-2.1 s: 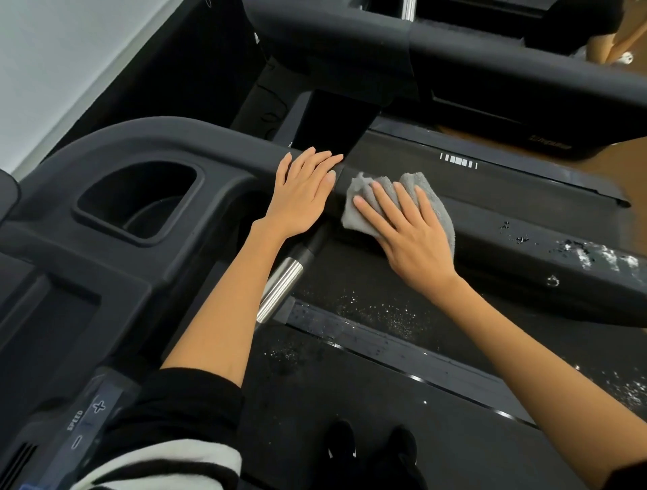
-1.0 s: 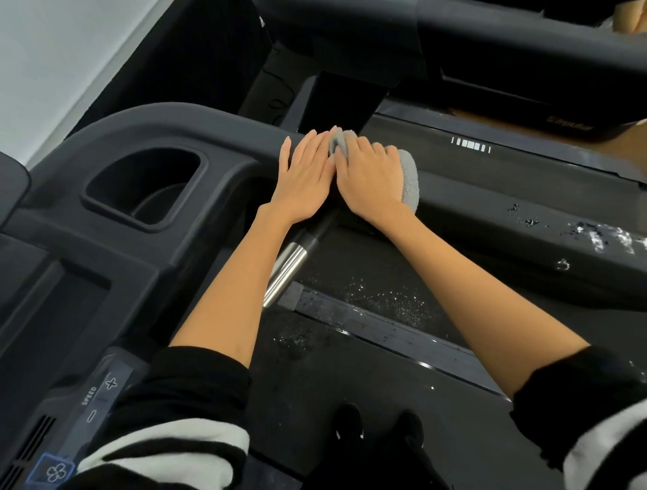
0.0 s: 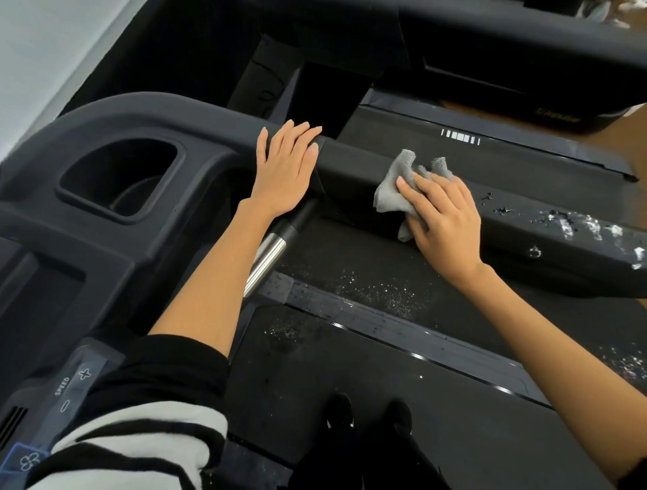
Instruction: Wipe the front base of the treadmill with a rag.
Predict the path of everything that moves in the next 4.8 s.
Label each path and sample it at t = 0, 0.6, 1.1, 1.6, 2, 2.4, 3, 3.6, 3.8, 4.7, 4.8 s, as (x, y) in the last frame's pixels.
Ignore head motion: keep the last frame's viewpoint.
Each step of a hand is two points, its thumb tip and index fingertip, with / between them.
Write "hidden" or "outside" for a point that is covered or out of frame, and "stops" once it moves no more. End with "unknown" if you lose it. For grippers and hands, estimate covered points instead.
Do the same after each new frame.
gray cleaning rag: (412, 189) (399, 184) (386, 182) (394, 182) (422, 185) (407, 194) (449, 194) (479, 212) (471, 205) (492, 206) (493, 206)
left hand: (308, 146)/(314, 126) (370, 145)/(371, 116) (425, 195)/(417, 159) (423, 168)/(414, 164) (462, 184)/(459, 176) (410, 205)/(430, 175) (474, 176)/(460, 182) (494, 216)/(501, 189) (486, 201)/(483, 179) (432, 162)/(431, 154) (423, 167)/(419, 162)
right hand: (411, 198)/(407, 174) (375, 176)/(384, 122) (534, 188)/(532, 184) (571, 205)/(558, 202) (571, 204)/(556, 200) (570, 206)/(555, 200) (566, 206)/(553, 198) (571, 208)/(556, 198) (578, 210)/(561, 204) (478, 202)/(509, 189) (479, 192)/(503, 191)

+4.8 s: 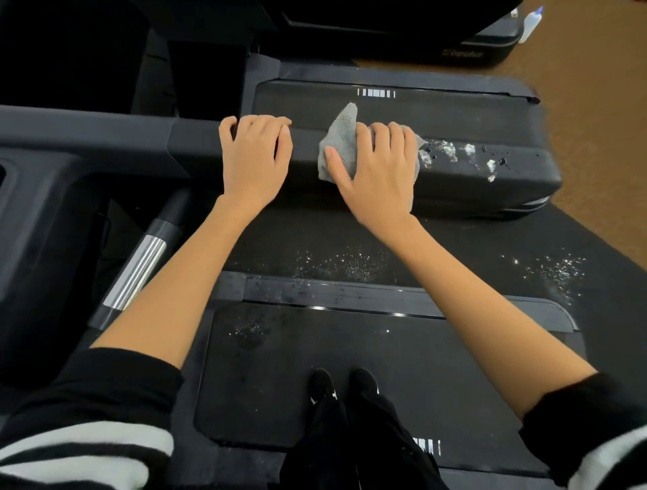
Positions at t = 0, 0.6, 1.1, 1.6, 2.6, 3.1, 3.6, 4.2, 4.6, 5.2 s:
gray cleaning rag: (359, 152) (356, 160) (416, 163) (388, 148) (389, 152) (433, 164) (502, 164) (405, 153) (418, 146) (498, 153)
left hand: (278, 127)/(282, 124) (275, 127)/(280, 124) (317, 133)/(314, 128) stops
right hand: (337, 141)/(367, 135) (336, 172)/(324, 144) (422, 170)/(410, 146) (365, 133)/(363, 130) (378, 127)/(371, 135) (444, 173)/(429, 150) (521, 139)/(508, 148) (387, 119)/(380, 129) (424, 154)/(419, 135) (516, 136)/(500, 153)

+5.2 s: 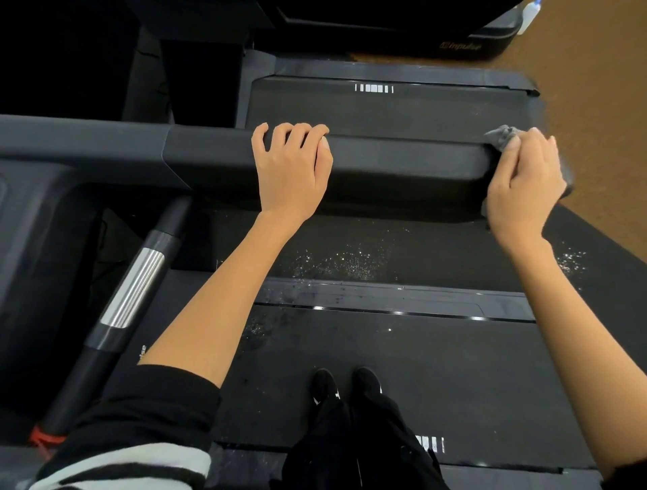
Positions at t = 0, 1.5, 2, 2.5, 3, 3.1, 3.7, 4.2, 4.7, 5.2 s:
gray cleaning rag: (508, 157) (398, 173) (478, 168) (525, 169) (442, 166) (445, 167) (455, 143) (576, 153) (518, 141) (407, 135)
left hand: (316, 139)/(316, 132) (411, 137)/(398, 135) (497, 132)/(479, 144) (540, 169)/(534, 141) (451, 159)/(443, 131) (447, 146)/(448, 119) (322, 130)/(319, 125) (317, 132)/(318, 133) stops
right hand: (527, 140)/(509, 157) (547, 139)/(520, 142) (554, 143)/(524, 141) (589, 134)/(566, 119) (549, 136)/(544, 116) (506, 140)/(506, 115) (462, 148)/(453, 136) (585, 177)/(601, 148) (536, 132)/(526, 118) (412, 132)/(414, 100)

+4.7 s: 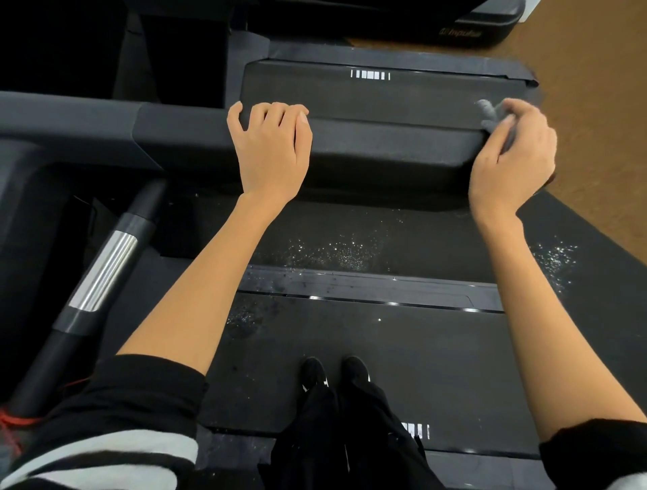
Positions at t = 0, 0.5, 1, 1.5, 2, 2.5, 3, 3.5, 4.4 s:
gray cleaning rag: (500, 126) (386, 118) (288, 123) (358, 133) (232, 139) (254, 181) (366, 130) (247, 120) (269, 136)
left hand: (293, 114)/(297, 117) (295, 117)/(295, 115) (242, 111)/(242, 112) (238, 110)/(246, 109) (176, 77)/(202, 71) (203, 89)/(227, 97) (214, 103)/(228, 108) (217, 85)/(235, 70) (279, 141)/(288, 112)
right hand: (518, 117)/(509, 102) (391, 115)/(394, 81) (279, 150)/(260, 111) (348, 156)/(364, 119) (261, 168)/(210, 151) (310, 183)/(261, 192) (367, 142)/(363, 108) (237, 111)/(251, 85) (322, 107)/(332, 123)

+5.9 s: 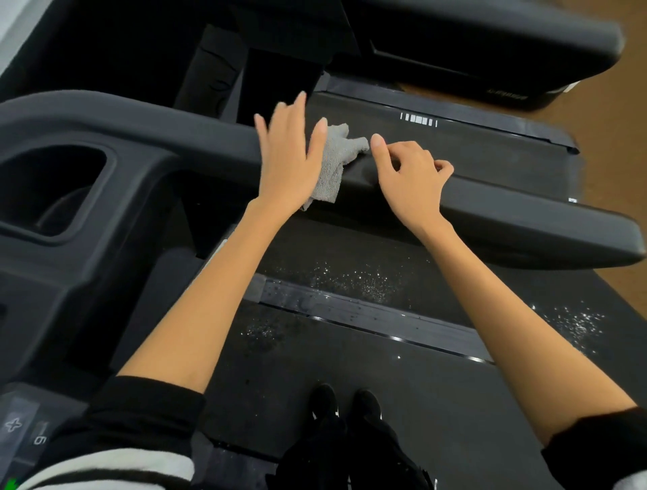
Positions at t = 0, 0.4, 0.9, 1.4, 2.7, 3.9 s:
gray cleaning rag: (330, 162) (327, 161) (270, 137) (167, 179) outside outside
left hand: (317, 120)/(302, 97) (321, 136)/(314, 139) (277, 140)/(253, 118) (141, 159)/(143, 156) outside outside
right hand: (378, 137)/(381, 174) (333, 129)/(343, 151) (278, 124)/(289, 106) (171, 143)/(167, 132) outside outside

